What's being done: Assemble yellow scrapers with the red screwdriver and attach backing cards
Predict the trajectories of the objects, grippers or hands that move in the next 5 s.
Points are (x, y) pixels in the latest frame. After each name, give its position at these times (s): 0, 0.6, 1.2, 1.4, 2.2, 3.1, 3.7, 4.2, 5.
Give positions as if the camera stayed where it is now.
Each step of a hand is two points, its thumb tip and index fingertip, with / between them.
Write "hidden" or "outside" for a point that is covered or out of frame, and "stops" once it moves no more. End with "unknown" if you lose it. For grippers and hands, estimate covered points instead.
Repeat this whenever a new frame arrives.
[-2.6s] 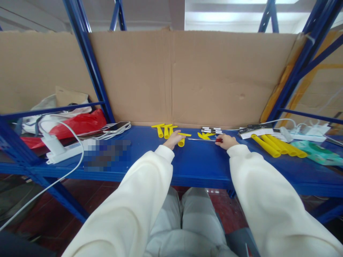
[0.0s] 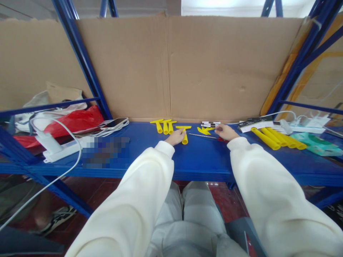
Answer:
assembled yellow scraper: (184, 135) (184, 135) (184, 135) (184, 135) (184, 135) (184, 135) (184, 135) (184, 135) (176, 121)
black and white backing card: (211, 124) (211, 124) (210, 122) (213, 120) (195, 120) (191, 117) (192, 118) (197, 115) (196, 116)
left hand: (186, 131)/(187, 130) (186, 131)/(187, 131) (186, 131)/(187, 131) (186, 131)/(187, 130) (186, 124)/(188, 125) (183, 125)/(184, 124) (184, 125)/(185, 126) (191, 132)/(183, 129) (181, 124)/(175, 117)

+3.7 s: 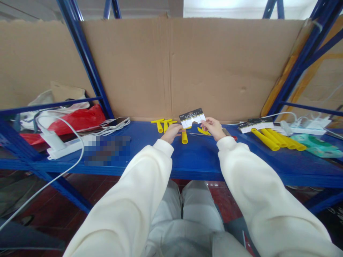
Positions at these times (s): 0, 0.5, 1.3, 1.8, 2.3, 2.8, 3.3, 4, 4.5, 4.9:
assembled yellow scraper: (184, 135) (184, 135) (176, 121) (172, 125) (175, 128) (174, 129) (177, 136) (173, 126) (170, 124) (173, 124)
black and white backing card: (192, 118) (197, 115) (196, 116) (194, 118) (194, 118) (193, 119) (195, 119) (196, 120) (194, 122) (191, 125)
left hand: (185, 125)/(185, 126) (191, 132)/(183, 128) (181, 123)/(175, 117) (176, 123)/(170, 117) (175, 119)/(176, 120) (171, 119)/(174, 119) (181, 127)/(179, 123) (166, 124)/(165, 120) (163, 122)/(162, 120) (170, 119)/(166, 120)

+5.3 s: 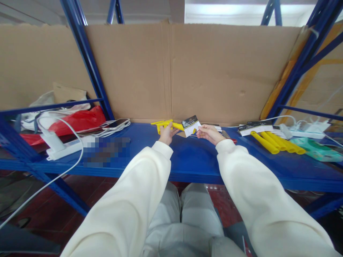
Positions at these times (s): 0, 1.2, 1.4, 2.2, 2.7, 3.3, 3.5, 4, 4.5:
assembled yellow scraper: (176, 126) (186, 130) (186, 130) (189, 135) (194, 139) (195, 139) (194, 138) (197, 140) (199, 143)
black and white backing card: (191, 126) (189, 128) (189, 128) (186, 128) (188, 124) (186, 125) (186, 126) (186, 127) (187, 133)
left hand: (172, 121)/(167, 121) (180, 123)/(177, 119) (181, 123)/(177, 119) (180, 120)/(178, 121) (180, 125)/(181, 124) (184, 122)/(184, 125) (183, 124)/(184, 124) (182, 126)/(184, 125) (180, 131)/(179, 123)
right hand: (195, 127)/(199, 129) (194, 126)/(201, 130) (194, 126)/(199, 130) (192, 130)/(196, 132) (193, 130)/(196, 129) (193, 131)/(194, 129) (192, 132)/(193, 125) (191, 136)/(192, 130) (189, 139)/(186, 137)

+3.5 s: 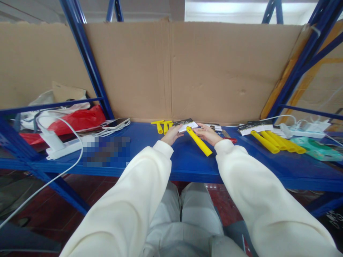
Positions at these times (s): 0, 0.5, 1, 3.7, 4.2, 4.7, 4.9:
assembled yellow scraper: (195, 138) (198, 139) (199, 143) hidden (261, 140) stops
black and white backing card: (186, 125) (186, 126) (187, 132) (247, 129) stops
left hand: (183, 123)/(184, 123) (183, 126)/(185, 124) (180, 131)/(179, 122) (182, 130)/(183, 128) (174, 132)/(176, 128) (174, 134)/(169, 130) (174, 133)/(168, 129)
right hand: (192, 131)/(193, 124) (191, 136)/(193, 129) (189, 138)/(186, 136) (246, 116)/(244, 116) (217, 127)/(213, 125) (216, 129)/(212, 128) (216, 129)/(212, 128)

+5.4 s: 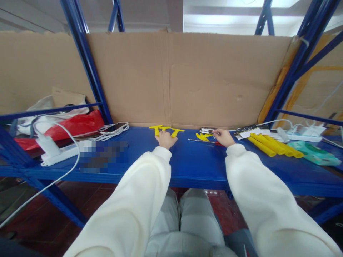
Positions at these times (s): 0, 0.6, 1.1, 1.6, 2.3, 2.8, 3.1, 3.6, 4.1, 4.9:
red-handled screwdriver: (213, 142) (213, 142) (216, 143) (226, 142) stops
yellow T-shaped scraper handle: (175, 133) (179, 135) (180, 136) (180, 136) (180, 137) (180, 138) (180, 138) (180, 138) (183, 140) (181, 143)
metal scraper blade: (224, 138) (224, 138) (224, 138) (224, 138) (224, 138) (223, 136) (222, 136) (226, 135) (203, 133) (193, 137)
left hand: (175, 138)/(172, 136) (179, 141)/(178, 133) (177, 141)/(180, 136) (176, 141)/(180, 136) (176, 140)/(178, 134) (177, 141)/(178, 135) (178, 142)/(178, 136) (178, 143)/(179, 137) (178, 142)/(177, 140) (185, 143)/(190, 140)
right hand: (214, 134)/(210, 133) (216, 136)/(212, 135) (222, 139)/(222, 140) (232, 137)/(233, 136) (221, 135)/(229, 138) (219, 134)/(227, 139) (220, 135)/(228, 139) (227, 136)/(228, 137) (208, 134)/(206, 136) (197, 141)/(195, 144)

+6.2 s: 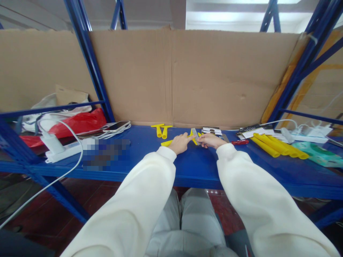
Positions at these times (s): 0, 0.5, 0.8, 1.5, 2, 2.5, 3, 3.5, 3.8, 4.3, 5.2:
metal scraper blade: (196, 135) (197, 137) (199, 138) (201, 138) (196, 138) (198, 141) (197, 141) (197, 140) (197, 140) hidden hidden
small yellow clamp plate: (208, 135) (208, 135) (208, 135) (208, 135) (208, 135) (208, 135) (207, 135) (207, 130) (203, 128) (196, 140) (196, 140)
right hand: (193, 140)/(198, 143) (196, 139)/(197, 139) (197, 133)/(198, 136) (196, 131)/(200, 135) (210, 137)/(208, 135) (208, 138)/(204, 135) (209, 137)/(204, 137) (209, 130)/(207, 132) (202, 125)/(204, 130) (191, 136)/(200, 138) (198, 135)/(201, 136)

